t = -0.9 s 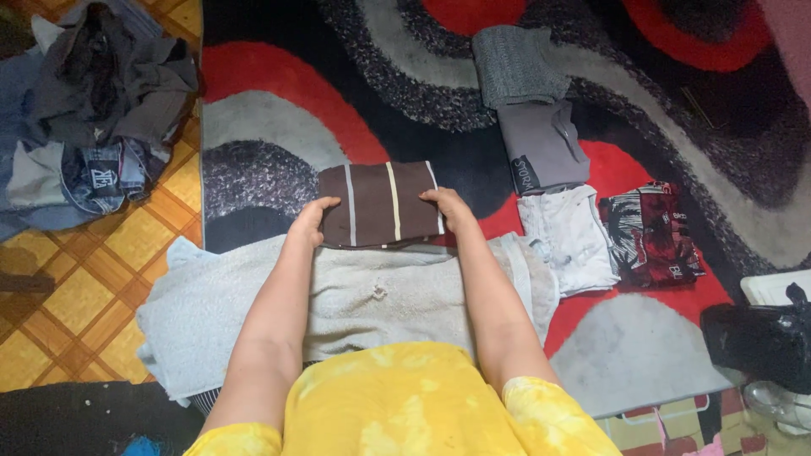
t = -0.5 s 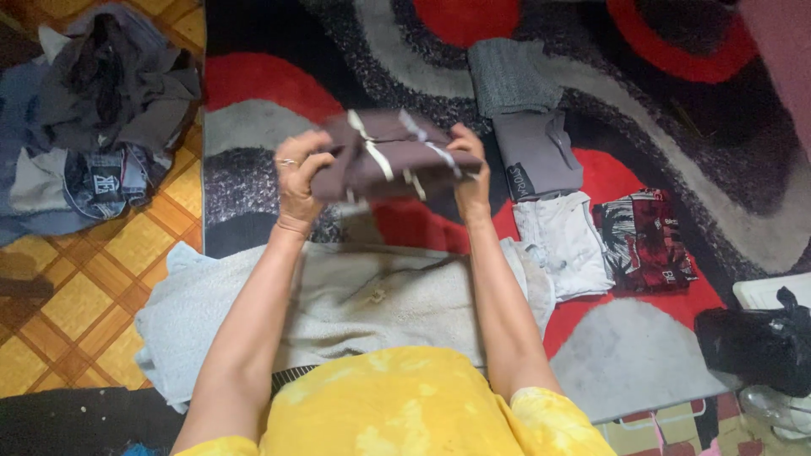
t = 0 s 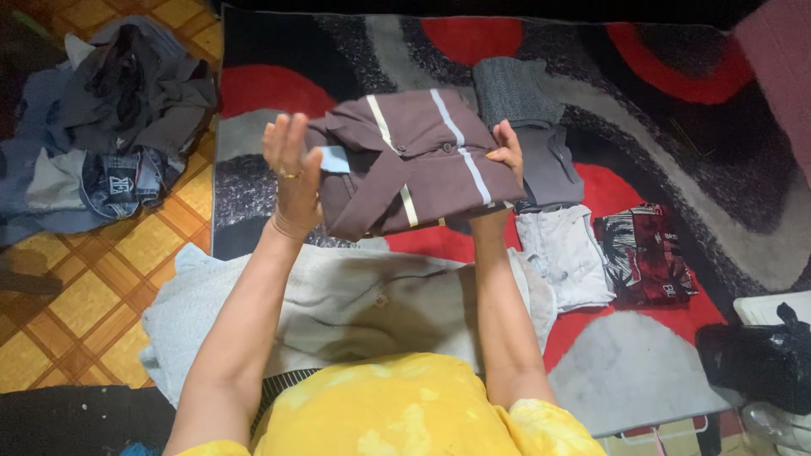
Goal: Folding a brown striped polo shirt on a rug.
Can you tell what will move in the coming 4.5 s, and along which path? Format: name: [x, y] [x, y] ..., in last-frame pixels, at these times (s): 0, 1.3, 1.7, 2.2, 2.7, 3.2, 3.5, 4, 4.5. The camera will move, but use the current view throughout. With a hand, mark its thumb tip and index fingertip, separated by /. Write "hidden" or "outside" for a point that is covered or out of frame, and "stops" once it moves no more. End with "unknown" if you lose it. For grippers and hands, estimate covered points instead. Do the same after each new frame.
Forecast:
brown striped polo shirt: [408, 162] [378, 195] [377, 198] [377, 201] [380, 202] [386, 196] [422, 158] [522, 137] [546, 173]
left hand: [327, 159]/[324, 145] [378, 220]/[370, 188] [378, 222]/[370, 190] [337, 248]/[322, 225] [344, 231]/[323, 225] [351, 212]/[351, 211] [378, 162]/[377, 157] [479, 115]/[477, 109] [515, 145]/[510, 135]
right hand: [483, 159]/[490, 154] [396, 192]/[404, 168] [404, 191]/[424, 167] [426, 196]/[430, 192] [424, 201]/[422, 194] [429, 199]/[427, 190] [463, 176]/[464, 163] [541, 181]/[554, 169] [549, 212]/[558, 208]

